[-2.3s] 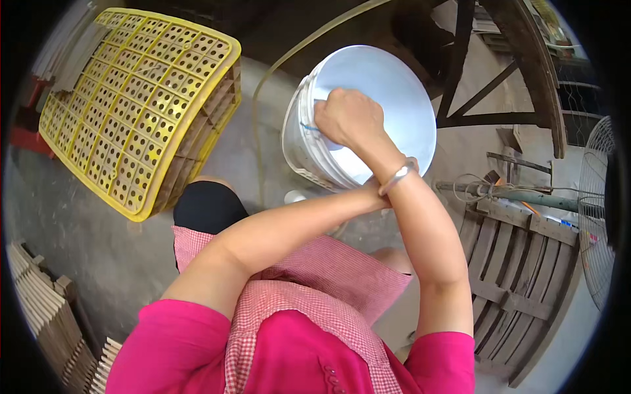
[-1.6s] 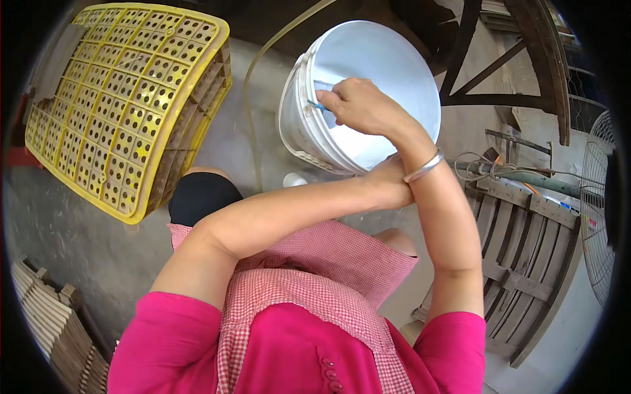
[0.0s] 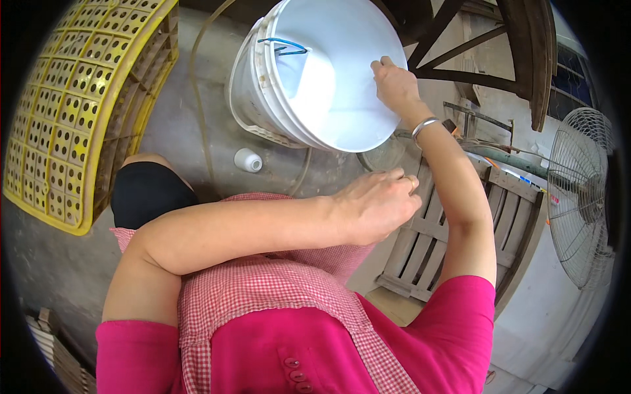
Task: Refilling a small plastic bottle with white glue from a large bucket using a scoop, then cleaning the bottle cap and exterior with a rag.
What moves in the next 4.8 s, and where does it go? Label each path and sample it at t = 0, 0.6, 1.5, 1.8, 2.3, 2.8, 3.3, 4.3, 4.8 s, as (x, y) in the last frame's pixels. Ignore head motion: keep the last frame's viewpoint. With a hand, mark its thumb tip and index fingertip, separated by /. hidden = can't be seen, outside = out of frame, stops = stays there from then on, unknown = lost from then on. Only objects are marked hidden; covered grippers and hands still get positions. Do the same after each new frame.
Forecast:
crumpled clear plastic film: hidden hidden (352, 27) (362, 25) (362, 47) (365, 52) (321, 26) (336, 110) (356, 87)
left hand: (389, 214)/(402, 205) (385, 207)/(400, 193) (376, 203)/(386, 187) (376, 189)/(389, 180) (349, 31)/(334, 44) (358, 35)/(354, 38) (320, 8)/(323, 7) (344, 96)/(351, 93) (342, 47)/(366, 82)
right hand: (381, 80)/(380, 76) (363, 58)/(363, 49) (363, 22)/(362, 19) (380, 12)/(378, 13) (393, 37)/(392, 37) (369, 88)/(378, 73) (371, 49)/(375, 42) (332, 51)/(312, 38) (370, 111)/(360, 96)

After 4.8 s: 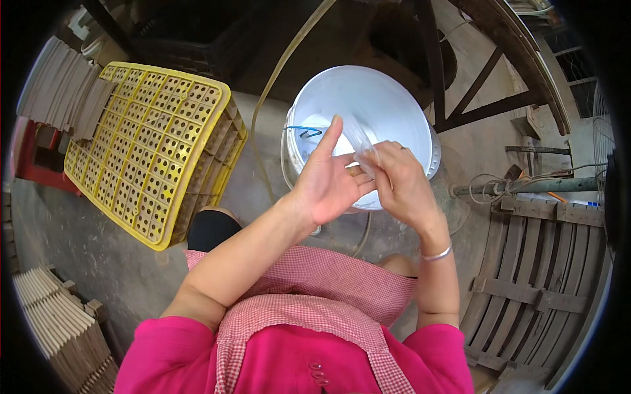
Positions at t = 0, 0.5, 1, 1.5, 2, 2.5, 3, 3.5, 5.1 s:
crumpled clear plastic film: (363, 153) (376, 187) (359, 204) (282, 202) (240, 105) (196, 98) (207, 93) (215, 94) (362, 140)
left hand: (340, 122)/(377, 146) (368, 157)/(382, 157) (359, 197)/(372, 193) (284, 236)/(307, 205) (203, 86)/(245, 68) (148, 99)/(184, 69) (169, 90)/(204, 65) (168, 89)/(202, 65) (353, 145)/(375, 124)
right hand: (378, 170)/(367, 159) (411, 138)/(417, 117) (314, 92)/(312, 101) (358, 100)/(355, 92) (384, 120)/(383, 109) (356, 108)/(360, 111) (351, 113)/(352, 112) (342, 98)/(347, 102) (360, 140)/(364, 117)

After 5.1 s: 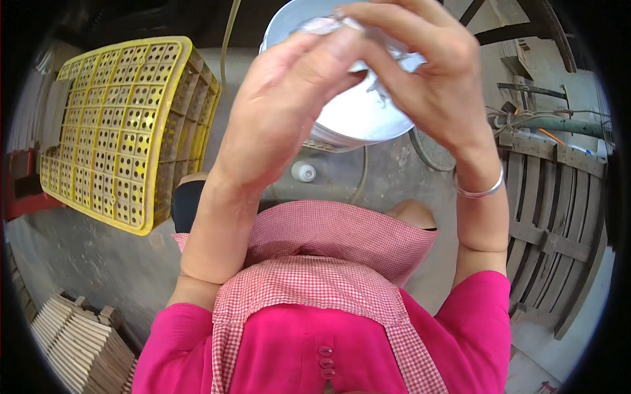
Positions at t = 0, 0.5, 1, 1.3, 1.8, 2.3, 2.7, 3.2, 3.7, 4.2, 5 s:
translucent plastic scoop with blue handle: (306, 79) (306, 79) (306, 79) (306, 79) (306, 79) (306, 79) (306, 79) (306, 79) (297, 87) (345, 63) (360, 88)
crumpled clear plastic film: (363, 44) (455, 33) (302, 27) (207, 62) outside hidden hidden hidden hidden hidden hidden
left hand: (353, 46)/(375, 29) (261, 14)/outside (281, 55)/(273, 22) (190, 52)/(194, 42) unknown
right hand: (360, 46)/(362, 15) (469, 15)/(479, 7) (309, 39)/(321, 13) (327, 23)/outside (403, 102)/(400, 96) (413, 123)/(408, 120) (407, 129)/(404, 127) (334, 70)/(336, 66) (302, 73)/(303, 76) (375, 57)/(367, 61) (370, 72)/(370, 71)

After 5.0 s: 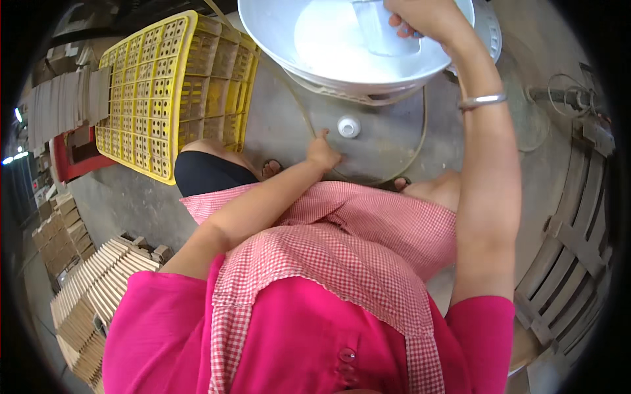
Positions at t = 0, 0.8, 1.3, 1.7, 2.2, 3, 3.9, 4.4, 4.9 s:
translucent plastic scoop with blue handle: (385, 28) (358, 29) (373, 16) (372, 16) (388, 16) outside outside outside hidden
small white plastic bottle: (348, 127) (342, 156) (193, 3) outside outside outside outside outside outside
left hand: (340, 156)/(322, 131) (356, 181)/(354, 140) (226, 7)/outside (240, 5)/outside (244, 2)/outside (257, 2)/outside outside outside outside
right hand: (392, 7)/(392, 7) (392, 30)/(387, 23) (394, 16)/(385, 10) (380, 30)/(392, 30) (391, 28)/(399, 28) outside/(383, 7) unknown

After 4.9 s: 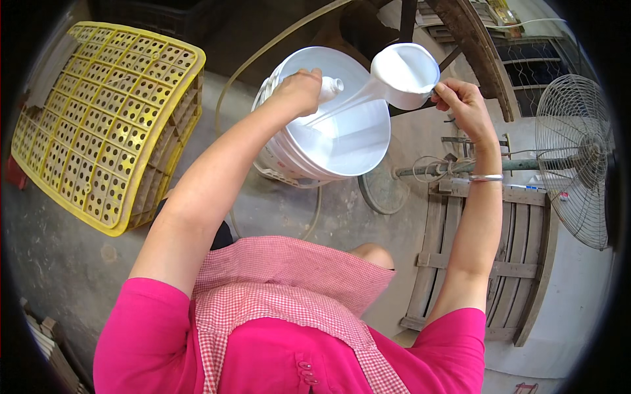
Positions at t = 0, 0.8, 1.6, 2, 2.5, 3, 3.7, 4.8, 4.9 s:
translucent plastic scoop with blue handle: (405, 76) (412, 74) (413, 73) (410, 66) (416, 62) (425, 59) (428, 57) stops
left hand: (306, 101)/(312, 83) (305, 95)/(309, 84) (303, 92)/(308, 82) (310, 115)/(309, 87) (312, 117)/(311, 90) (314, 118)/(312, 88) stops
right hand: (435, 85)/(431, 93) (444, 83)/(440, 95) (446, 84)/(440, 96) (445, 78)/(438, 84) (449, 74)/(444, 80) (459, 72)/(454, 78) stops

